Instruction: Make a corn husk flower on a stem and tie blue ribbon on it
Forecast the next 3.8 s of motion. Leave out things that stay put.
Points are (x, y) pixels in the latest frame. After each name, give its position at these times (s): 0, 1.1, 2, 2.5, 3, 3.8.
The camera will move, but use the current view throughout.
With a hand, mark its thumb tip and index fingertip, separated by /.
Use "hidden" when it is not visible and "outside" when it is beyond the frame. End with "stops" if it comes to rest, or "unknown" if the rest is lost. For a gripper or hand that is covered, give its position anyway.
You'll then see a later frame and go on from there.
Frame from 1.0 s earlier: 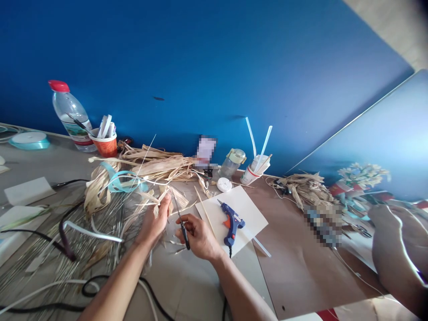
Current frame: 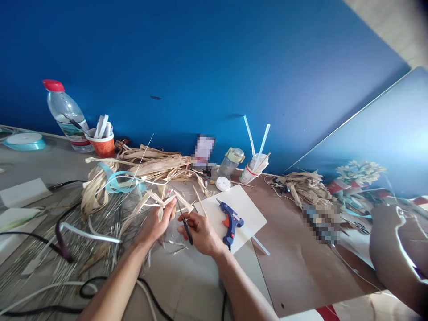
black-handled scissors: (185, 223) (184, 217) (187, 219) (185, 217) (189, 212) (206, 201)
corn husk flower: (165, 200) (162, 199) (171, 205) (168, 198) (164, 197) (173, 205)
left hand: (175, 201)/(171, 217) (181, 201)/(176, 202) (188, 206)/(187, 214) (178, 198)/(178, 201) (179, 199)/(176, 202) (187, 203)/(183, 209)
right hand: (175, 228)/(177, 224) (193, 216)/(190, 210) (212, 199)/(209, 208) (185, 226)/(189, 220) (192, 218)/(190, 214) (197, 205)/(202, 194)

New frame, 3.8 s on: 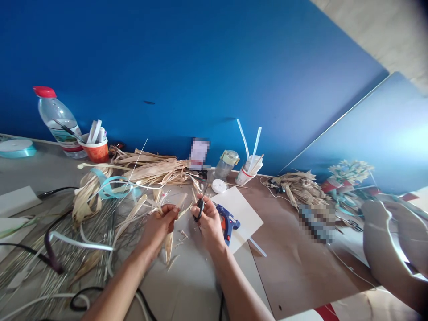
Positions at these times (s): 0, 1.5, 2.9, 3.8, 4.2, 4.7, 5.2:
black-handled scissors: (201, 204) (183, 221) (182, 220) (180, 224) stops
corn husk flower: (169, 209) (165, 208) (163, 207) (162, 207) stops
right hand: (192, 209)/(197, 197) (180, 224)/(178, 215) (183, 226)/(177, 220) (177, 229)/(175, 224) stops

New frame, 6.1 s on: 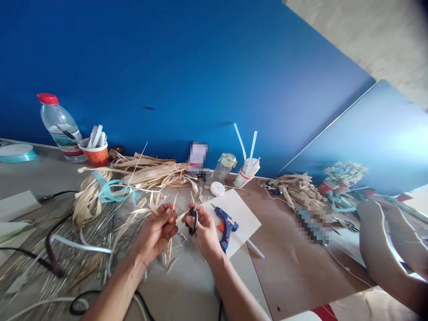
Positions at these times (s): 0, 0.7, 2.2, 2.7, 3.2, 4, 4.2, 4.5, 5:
black-handled scissors: (193, 217) (198, 209) (196, 215) (197, 215) (182, 225) stops
corn husk flower: (165, 209) (178, 216) (142, 206) (179, 219) (160, 211) (159, 209) stops
left hand: (175, 208)/(175, 209) (190, 217)/(185, 224) (155, 199)/(155, 204) (193, 222)/(191, 224) (178, 210)/(175, 215) stops
right hand: (187, 216)/(188, 207) (193, 214)/(196, 204) (192, 222)/(193, 211) (194, 216)/(198, 205) (180, 230)/(176, 222) (176, 233)/(171, 230) stops

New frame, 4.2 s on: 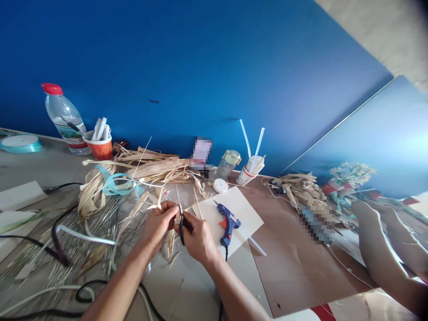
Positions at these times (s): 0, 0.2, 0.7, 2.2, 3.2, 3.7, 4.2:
black-handled scissors: (181, 220) (181, 220) (182, 221) (189, 215) (184, 215) stops
corn husk flower: (163, 204) (162, 204) (160, 204) (161, 202) (168, 206) (178, 213) (183, 220)
right hand: (180, 228)/(174, 225) (182, 227)/(174, 222) (180, 228)/(175, 224) (189, 224)/(189, 211) (187, 222)/(181, 225) (192, 210)/(192, 216) (211, 227)/(205, 232)

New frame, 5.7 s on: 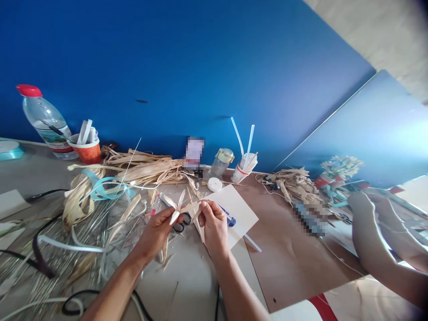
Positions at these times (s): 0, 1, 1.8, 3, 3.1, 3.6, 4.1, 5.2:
corn husk flower: (179, 210) (185, 212) (189, 219) (188, 216) (188, 216) (185, 215) (166, 201) (173, 127)
left hand: (182, 213)/(183, 219) (185, 219)/(186, 211) (189, 221)/(190, 222) (187, 220)/(188, 215) (187, 220)/(188, 214) (187, 220)/(187, 217) (173, 206)/(169, 208) (173, 136)/(172, 135)
right hand: (202, 201)/(197, 207) (203, 205)/(198, 207) (201, 208)/(195, 209) (199, 209)/(193, 209) (198, 209)/(194, 209) (198, 210)/(193, 209) (189, 209)/(187, 205) unknown

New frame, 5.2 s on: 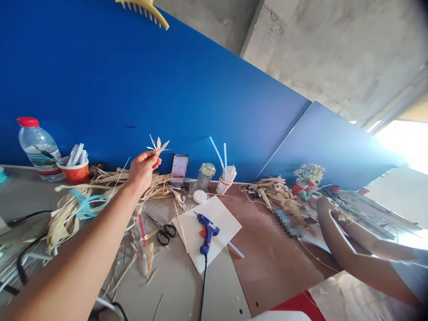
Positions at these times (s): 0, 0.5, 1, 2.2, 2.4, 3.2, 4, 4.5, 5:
corn husk flower: (158, 148) (145, 156) (148, 208) (146, 199) (144, 201) (148, 201) stops
blue hot glue gun: (208, 228) (208, 228) (207, 228) (187, 213) (178, 219) (171, 223) (171, 221) (169, 223) (170, 224)
left hand: (159, 155)/(158, 154) (152, 166)/(148, 166) (152, 214)/(154, 214) (149, 207)/(148, 207) stops

